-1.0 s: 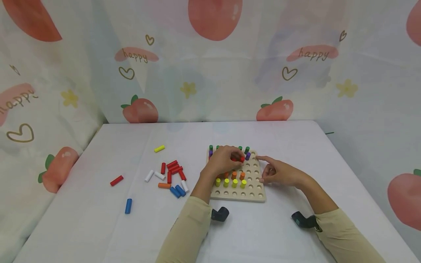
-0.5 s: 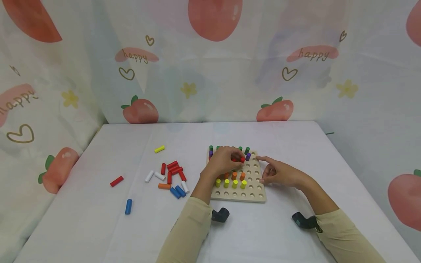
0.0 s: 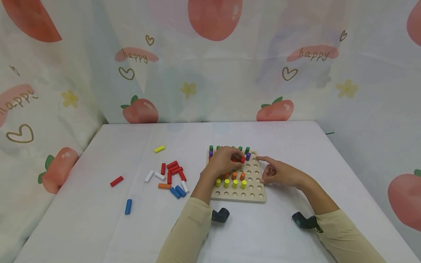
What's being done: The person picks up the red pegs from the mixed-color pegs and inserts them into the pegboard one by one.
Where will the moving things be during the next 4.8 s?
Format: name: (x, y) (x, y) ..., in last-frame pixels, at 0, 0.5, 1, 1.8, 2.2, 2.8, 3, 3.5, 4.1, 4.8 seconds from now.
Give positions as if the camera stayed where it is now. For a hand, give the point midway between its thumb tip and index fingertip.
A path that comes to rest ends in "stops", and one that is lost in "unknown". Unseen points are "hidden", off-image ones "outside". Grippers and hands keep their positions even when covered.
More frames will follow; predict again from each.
left hand: (251, 161) (251, 162) (252, 162) (251, 162) (251, 161) (248, 158) (243, 158) (233, 155) (219, 158) (194, 157)

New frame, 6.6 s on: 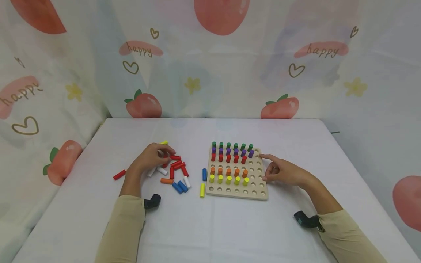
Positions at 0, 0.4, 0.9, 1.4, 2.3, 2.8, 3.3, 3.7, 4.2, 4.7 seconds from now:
red peg: (176, 158) (176, 157) (176, 155) (171, 152) (172, 152) (175, 147) (183, 142) (195, 141) (208, 143) (215, 143)
left hand: (181, 157) (181, 157) (181, 154) (180, 149) (182, 154) (185, 149) (193, 144) (205, 143) (218, 144) (225, 145)

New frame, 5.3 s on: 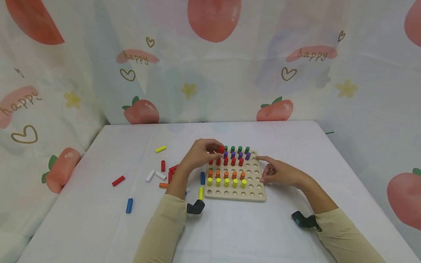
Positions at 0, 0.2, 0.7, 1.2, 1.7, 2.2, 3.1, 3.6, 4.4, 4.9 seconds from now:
red peg: (222, 149) (227, 150) (237, 153) (244, 154) (250, 156) (249, 156) (250, 159) stops
left hand: (231, 151) (236, 152) (246, 155) (253, 156) (258, 158) stops

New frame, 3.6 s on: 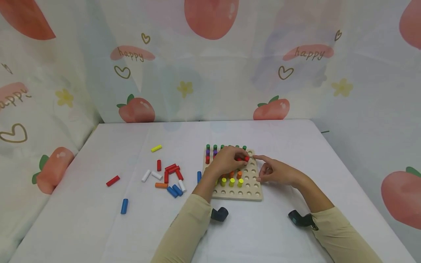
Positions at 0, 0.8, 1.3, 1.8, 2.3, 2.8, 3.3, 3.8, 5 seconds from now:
left hand: (255, 161) (255, 161) (254, 160) (246, 158) (230, 157) (213, 155) (191, 156) (170, 154) (169, 163)

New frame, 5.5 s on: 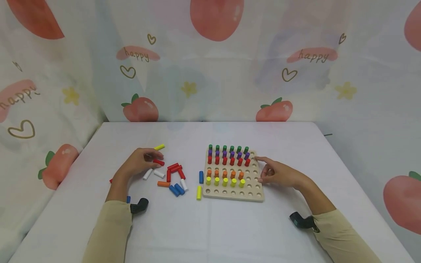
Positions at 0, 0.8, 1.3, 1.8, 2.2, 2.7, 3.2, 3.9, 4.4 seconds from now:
red peg: (159, 162) (161, 156) (160, 152) (165, 150) (173, 151) (185, 153) (192, 156) (205, 163) (209, 162)
left hand: (169, 161) (171, 159) (169, 153) (173, 150) (183, 150) (195, 153) (201, 156) (214, 164) (217, 164)

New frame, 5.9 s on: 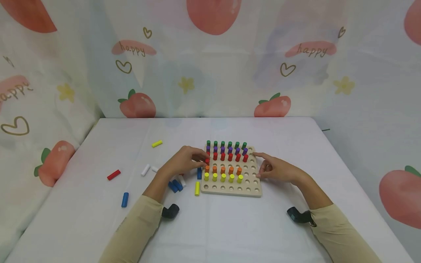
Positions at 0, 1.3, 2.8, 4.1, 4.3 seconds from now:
red peg: (114, 175) (114, 175) (115, 174) (122, 164) (124, 162)
left hand: (215, 162) (178, 162) (127, 173) (133, 167) (136, 165)

